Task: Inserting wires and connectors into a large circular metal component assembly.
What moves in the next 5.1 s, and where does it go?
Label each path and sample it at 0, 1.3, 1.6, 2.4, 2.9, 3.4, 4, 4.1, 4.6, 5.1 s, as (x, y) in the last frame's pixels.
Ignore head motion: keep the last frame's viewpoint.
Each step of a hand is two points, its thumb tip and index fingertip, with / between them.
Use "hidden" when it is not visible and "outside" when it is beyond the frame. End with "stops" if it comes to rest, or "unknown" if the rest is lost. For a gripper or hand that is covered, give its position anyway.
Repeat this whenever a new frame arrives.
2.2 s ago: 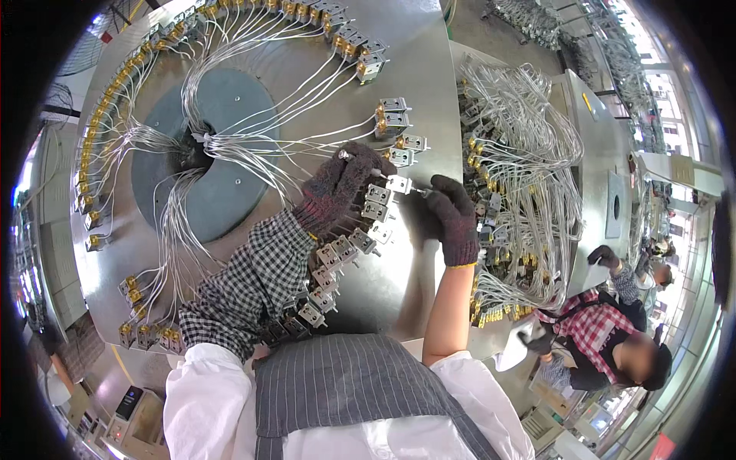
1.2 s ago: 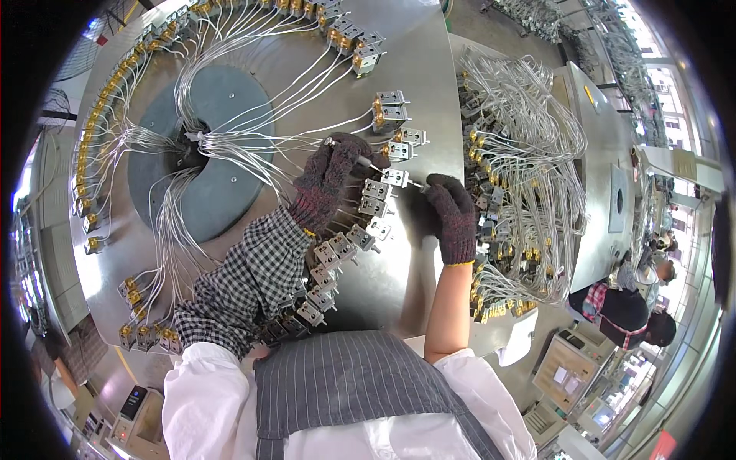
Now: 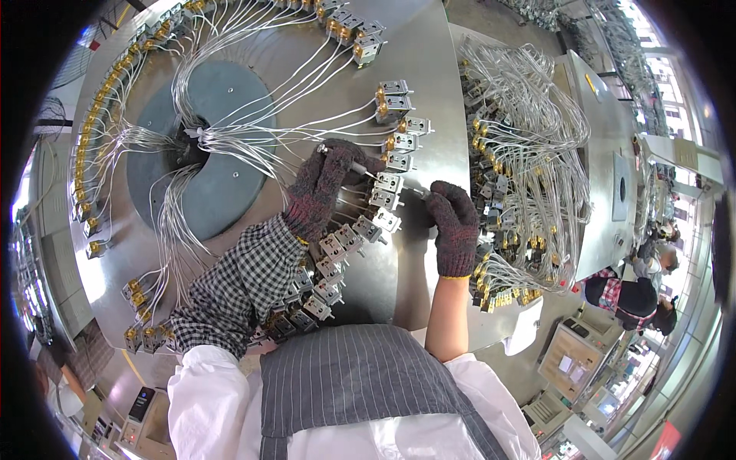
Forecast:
slim metal screwdriver with knob end: (350, 163) (356, 169) (352, 164) (354, 167) (353, 165) (351, 164) (348, 163) (348, 163) (340, 174) (348, 180)
short metal adjusting tool: (425, 193) (423, 197) (423, 196) (423, 198) (422, 196) (421, 198) (423, 198) (420, 199) (427, 207) (417, 212)
left hand: (340, 151)/(360, 157) (358, 161)/(372, 165) (351, 156)/(366, 162) (352, 158)/(369, 164) (352, 158)/(367, 163) (352, 155)/(367, 163) (344, 150)/(362, 162) (343, 153)/(361, 158) (333, 160)/(353, 164) (340, 162)/(364, 176)
right hand: (435, 201)/(434, 189) (437, 194)/(430, 189) (435, 195)/(428, 189) (433, 198)/(429, 192) (431, 199)/(428, 189) (432, 197)/(426, 194) (427, 204)/(429, 193) (427, 204)/(428, 194) (432, 219)/(437, 205) (428, 219)/(426, 208)

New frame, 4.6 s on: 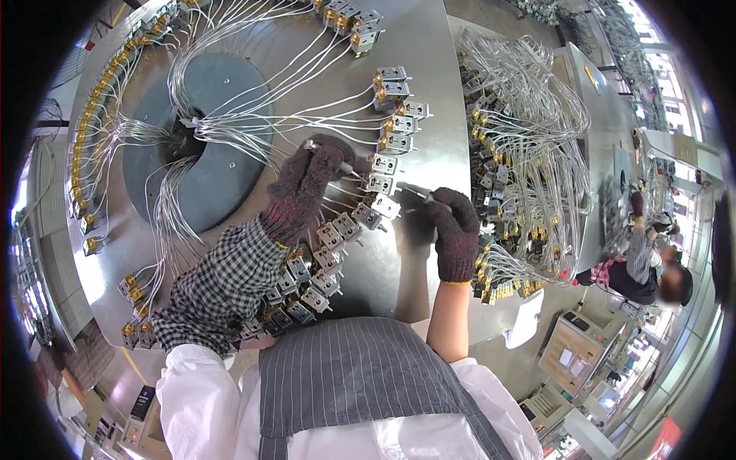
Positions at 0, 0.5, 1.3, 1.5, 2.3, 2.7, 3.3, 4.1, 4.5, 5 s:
slim metal screwdriver with knob end: (337, 162) (345, 168) (342, 170) stops
short metal adjusting tool: (428, 197) (417, 201) (413, 202) (419, 204) (413, 201) (411, 202) (418, 204) (411, 204) (418, 205) (417, 206)
left hand: (330, 148)/(351, 152) (338, 150)/(363, 164) (341, 162)/(354, 164) (340, 165)/(352, 166) (335, 165)/(351, 168) (336, 165)/(353, 168) (330, 160)/(348, 165) (342, 169)/(356, 168) (338, 167)/(352, 168) (334, 162)/(354, 169)
right hand: (433, 209)/(438, 194) (429, 209)/(427, 197) (423, 208)/(420, 197) (422, 207)/(420, 196) (424, 206)/(419, 196) (422, 207)/(419, 195) (425, 207)/(419, 199) stops

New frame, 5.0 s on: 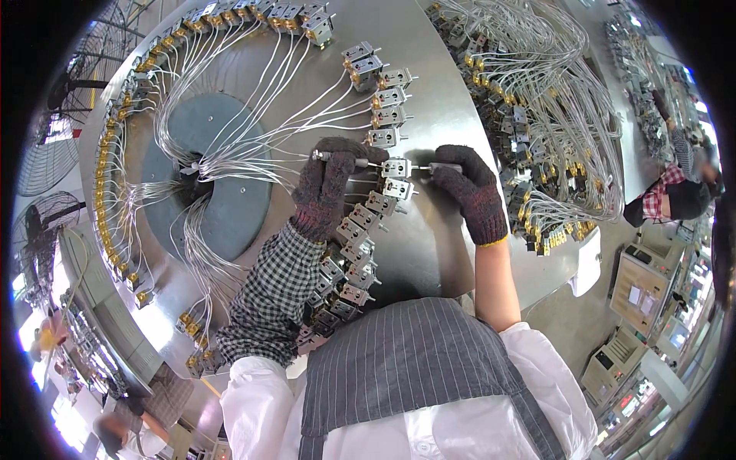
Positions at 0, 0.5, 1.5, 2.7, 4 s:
slim metal screwdriver with knob end: (347, 160) (344, 157) (345, 156) (333, 163) (358, 173)
short metal adjusting tool: (439, 168) (432, 168) (433, 169) (445, 181) (433, 197)
metal thermostat with capillary wire: (397, 168) (398, 166) (397, 165) (387, 163) (387, 153)
left hand: (341, 152)/(364, 151) (336, 148)/(360, 151) (335, 148)/(361, 152) (329, 155)/(348, 156) (355, 170)/(371, 165)
right hand: (445, 169)/(440, 164) (446, 164)/(440, 163) (444, 173)/(441, 161) (448, 189)/(448, 175) (442, 203)/(440, 189)

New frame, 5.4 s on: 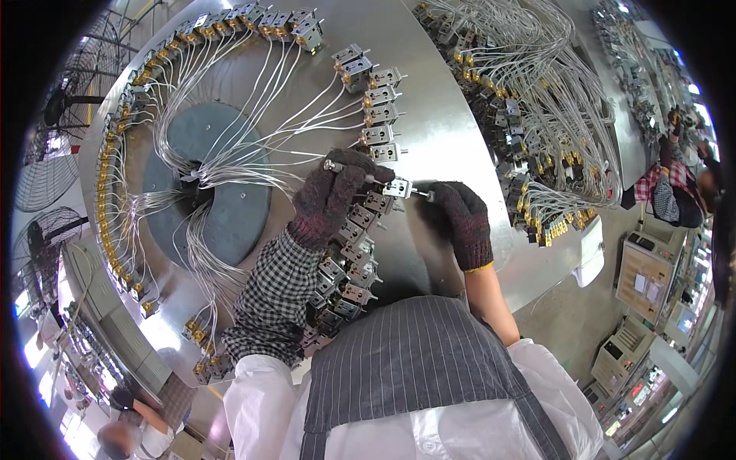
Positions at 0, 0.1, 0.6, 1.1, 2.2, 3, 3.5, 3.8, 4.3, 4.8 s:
slim metal screwdriver with knob end: (357, 174) (355, 173) (360, 174) (356, 171) (316, 287) (229, 237) (189, 211) (215, 171) (296, 85) (325, 88)
short metal adjusting tool: (430, 195) (430, 196) (434, 194) (431, 195) (401, 191) (380, 81) (384, 83) (400, 74) (377, 64) (409, 82)
metal thermostat with capillary wire: (385, 152) (385, 152) (385, 152) (385, 152) (385, 152) hidden hidden hidden hidden (364, 74)
metal thermostat with capillary wire: (398, 187) (397, 188) (399, 189) (399, 189) (365, 202) stops
bunch of thermostats with silver wires: (220, 301) (220, 301) (220, 301) (220, 301) (220, 301) (220, 301) (280, 279) (293, 266) (249, 289) (249, 289)
left hand: (357, 170)/(370, 173) (357, 170)/(369, 172) (364, 172)/(375, 166) (364, 178)/(368, 158) (338, 294)/(315, 258) (300, 196)/(272, 195) (199, 208)/(198, 220) (183, 216)/(196, 218) (292, 83)/(307, 80) (314, 80)/(339, 80)
right hand: (443, 193)/(435, 192) (441, 195)/(435, 190) (443, 193)/(440, 185) (444, 191)/(437, 190) (393, 189)/(389, 164) (375, 88)/(367, 62) (368, 90)/(364, 68) (381, 80)/(376, 66) (354, 74)/(382, 70) (391, 90)/(393, 89)

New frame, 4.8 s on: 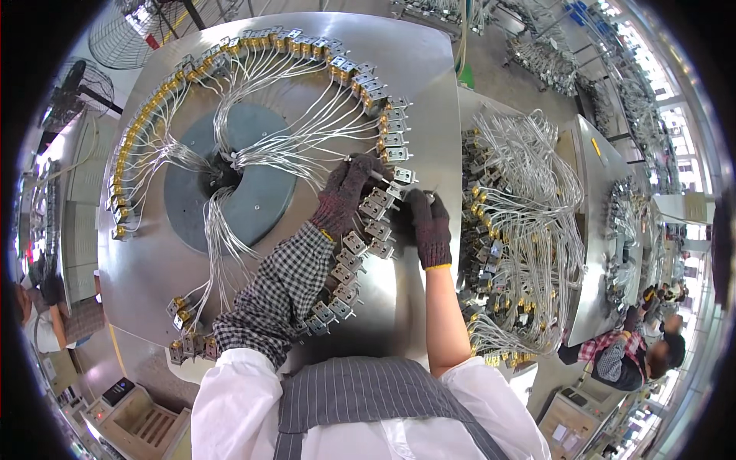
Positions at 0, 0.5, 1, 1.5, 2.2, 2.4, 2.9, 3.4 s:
slim metal screwdriver with knob end: (370, 170) (376, 182) (371, 179) (375, 183) stops
short metal adjusting tool: (430, 197) (431, 220) stops
metal thermostat with capillary wire: (390, 192) (400, 203) (398, 205) (401, 207) stops
left hand: (367, 160)/(383, 170) (376, 168)/(390, 179) (370, 168)/(380, 175) (375, 171)/(386, 180) (375, 174)/(391, 185) (369, 168)/(385, 178) (372, 171)/(388, 183) (375, 174)/(389, 184)
right hand: (414, 197)/(415, 195) (437, 233)/(442, 221) (432, 226)/(433, 218) stops

